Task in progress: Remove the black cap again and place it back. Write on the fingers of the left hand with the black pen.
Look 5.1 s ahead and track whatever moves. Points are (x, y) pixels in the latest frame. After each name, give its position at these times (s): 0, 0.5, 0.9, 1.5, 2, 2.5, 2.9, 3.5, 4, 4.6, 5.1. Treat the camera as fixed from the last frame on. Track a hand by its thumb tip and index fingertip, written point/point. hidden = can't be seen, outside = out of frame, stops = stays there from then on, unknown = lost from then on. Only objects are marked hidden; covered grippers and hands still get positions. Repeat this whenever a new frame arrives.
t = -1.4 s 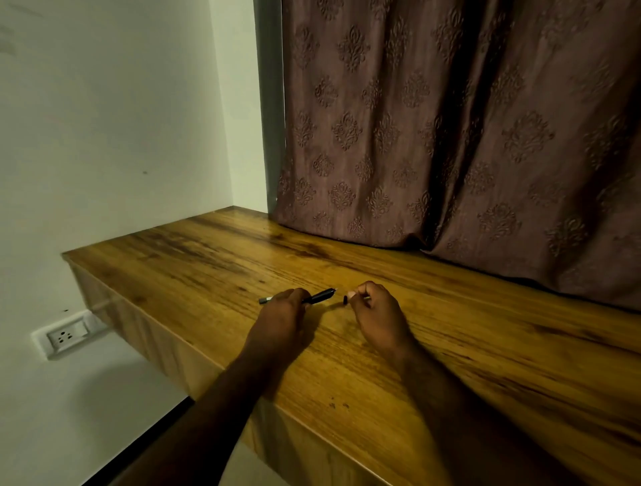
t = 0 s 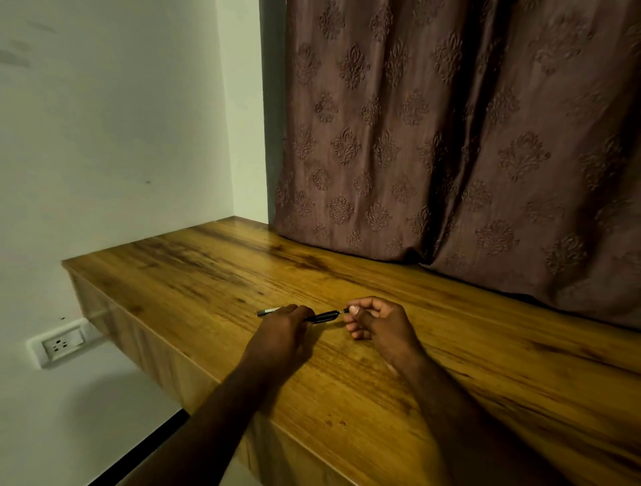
black pen: (312, 319) (314, 320) (314, 320) (320, 315) (344, 307) (356, 275) (344, 281) (344, 276) (345, 281) stops
left hand: (320, 321)/(316, 319) (314, 324)/(318, 318) (316, 324)/(321, 318) (326, 320)/(324, 319) (343, 330)/(342, 333) (307, 347)/(318, 333) (306, 348)/(318, 333) (300, 342)/(314, 331) stops
right hand: (353, 309)/(348, 306) (346, 314)/(345, 309) (344, 303)/(343, 320) (330, 307)/(331, 316) (356, 281)/(342, 284) (384, 236)/(360, 262) (367, 239)/(351, 267) (365, 234)/(349, 266) (367, 238)/(350, 270) stops

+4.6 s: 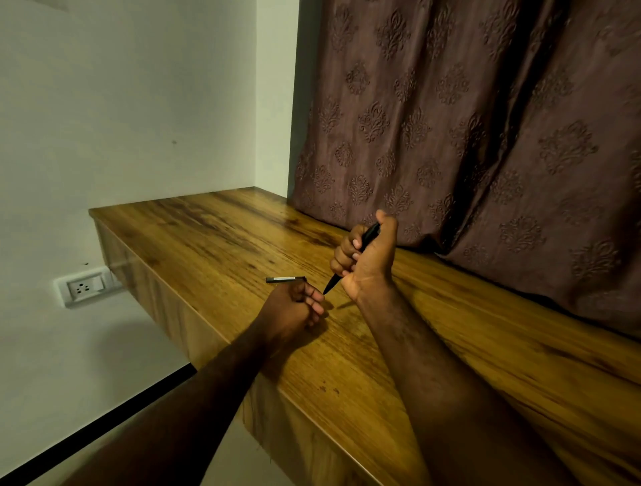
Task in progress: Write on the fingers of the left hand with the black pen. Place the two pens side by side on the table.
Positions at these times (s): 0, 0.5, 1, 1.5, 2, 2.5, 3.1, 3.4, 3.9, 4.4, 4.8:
black pen: (353, 258) (353, 259) (354, 260) (352, 262) (356, 261) (355, 260) (354, 260) (354, 261) (347, 265) (337, 265) (329, 267)
left hand: (304, 310)/(321, 303) (306, 310)/(321, 303) (305, 309)/(321, 303) (306, 308)/(320, 304) (305, 308)/(320, 305) (306, 307)/(321, 305) (307, 309)/(322, 307) (307, 308)/(323, 307) (306, 306)/(321, 307) (309, 297)/(316, 301) (294, 278)/(298, 289)
right hand: (378, 213)/(360, 245) (380, 215)/(360, 246) (381, 217)/(362, 246) (378, 221)/(360, 249) (386, 223)/(365, 248) (382, 222)/(365, 249) (380, 222)/(363, 248) (379, 221)/(361, 249) (371, 225)/(353, 254) (363, 227)/(337, 256) (357, 252)/(351, 256)

